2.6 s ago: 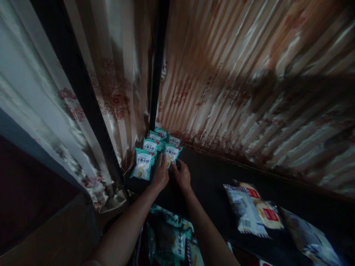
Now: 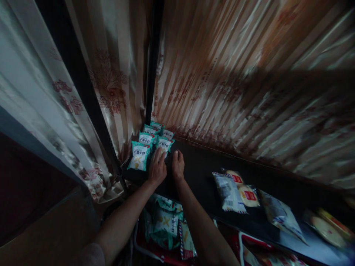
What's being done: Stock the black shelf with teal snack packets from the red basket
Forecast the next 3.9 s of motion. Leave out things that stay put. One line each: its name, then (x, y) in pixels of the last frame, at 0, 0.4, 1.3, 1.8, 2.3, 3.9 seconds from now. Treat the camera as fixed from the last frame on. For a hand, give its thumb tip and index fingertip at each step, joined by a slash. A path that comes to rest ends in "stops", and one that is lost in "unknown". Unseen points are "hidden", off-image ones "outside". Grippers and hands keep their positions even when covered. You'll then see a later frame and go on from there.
teal snack packet: (166, 223) (166, 223) (166, 223) (166, 223) (165, 220) (159, 235)
left hand: (162, 163)/(166, 153) (172, 188)/(180, 180) (162, 226)/(169, 214) (157, 208)/(156, 193) (156, 215)/(154, 196) (161, 220)/(160, 205)
right hand: (177, 152)/(177, 150) (181, 173)/(179, 169) (177, 221)/(174, 210) (176, 217)/(175, 205) (165, 236)/(161, 232) unknown

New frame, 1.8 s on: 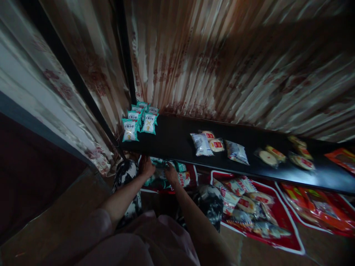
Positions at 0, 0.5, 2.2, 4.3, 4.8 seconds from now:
teal snack packet: (160, 174) (159, 173) (155, 182) (150, 174) (159, 179)
left hand: (152, 165)/(150, 156) (152, 170)/(150, 159) (155, 172)/(154, 163) (152, 172)/(149, 171) (159, 175)/(153, 171)
right hand: (166, 168)/(165, 162) (159, 180)/(156, 179) unknown

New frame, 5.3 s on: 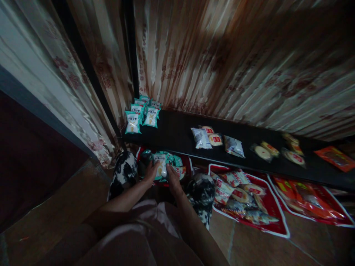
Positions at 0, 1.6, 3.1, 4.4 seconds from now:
left hand: (158, 161)/(156, 160) (157, 157)/(157, 158) (161, 158)/(164, 163) (155, 156)/(158, 158)

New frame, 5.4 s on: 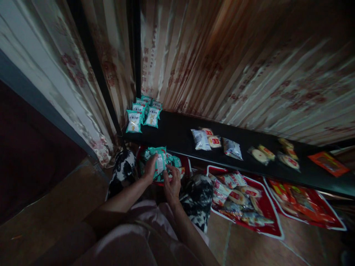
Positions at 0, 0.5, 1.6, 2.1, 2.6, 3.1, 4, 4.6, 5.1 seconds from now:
teal snack packet: (159, 163) (165, 160) (167, 160) (164, 155) (160, 148) (158, 139) (155, 130) (153, 126) (152, 124)
left hand: (157, 154)/(159, 157) (160, 156)/(162, 153) (162, 161)/(160, 159) (157, 158)/(154, 153) (153, 152)/(150, 147) (150, 143)/(147, 139) (148, 137)/(147, 131) (147, 136)/(147, 129) (145, 135)/(146, 128)
right hand: (167, 171)/(166, 167) (164, 171)/(170, 162) (165, 169)/(169, 163) (161, 164)/(163, 159) (158, 155)/(161, 151) (156, 146)/(160, 142) (154, 135)/(157, 131) (153, 130)/(156, 127) (152, 129)/(156, 125)

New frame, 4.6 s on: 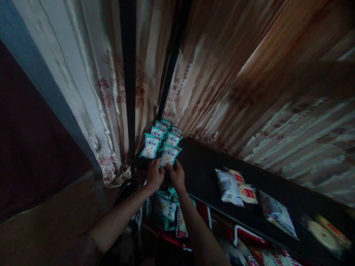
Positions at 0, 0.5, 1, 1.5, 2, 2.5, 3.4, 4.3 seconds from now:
left hand: (160, 168)/(162, 159) (158, 167)/(161, 157) (159, 169)/(164, 159) (159, 170)/(163, 158) (160, 173)/(166, 166) (165, 206)/(169, 207) (161, 216)/(162, 206) (165, 214)/(164, 198)
right hand: (170, 163)/(173, 158) (169, 160)/(172, 156) (169, 159)/(175, 156) (168, 159)/(174, 155) (173, 163)/(176, 159) (181, 195)/(176, 192) (174, 224)/(171, 215) (179, 216)/(179, 211)

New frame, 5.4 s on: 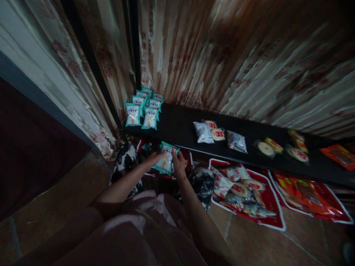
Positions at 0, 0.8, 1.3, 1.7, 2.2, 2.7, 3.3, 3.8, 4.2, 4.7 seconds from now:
teal snack packet: (165, 159) (165, 152) (166, 151) (167, 152) (167, 153) (165, 155) (163, 156) (162, 156) (162, 156) (160, 158)
left hand: (168, 152)/(168, 155) (165, 147)/(166, 151) (164, 146)/(166, 151) (163, 148)/(165, 153) (162, 150)/(160, 149) (161, 150)/(163, 155) (164, 148)/(164, 152) (159, 146)/(160, 149) stops
right hand: (174, 151)/(171, 152) (171, 157)/(170, 154) (171, 157)/(172, 153) (170, 158)/(174, 154) (168, 159)/(173, 155) (165, 163)/(170, 156) (162, 170)/(164, 158) (158, 174)/(159, 164) (164, 172)/(161, 167) (168, 168)/(167, 162)

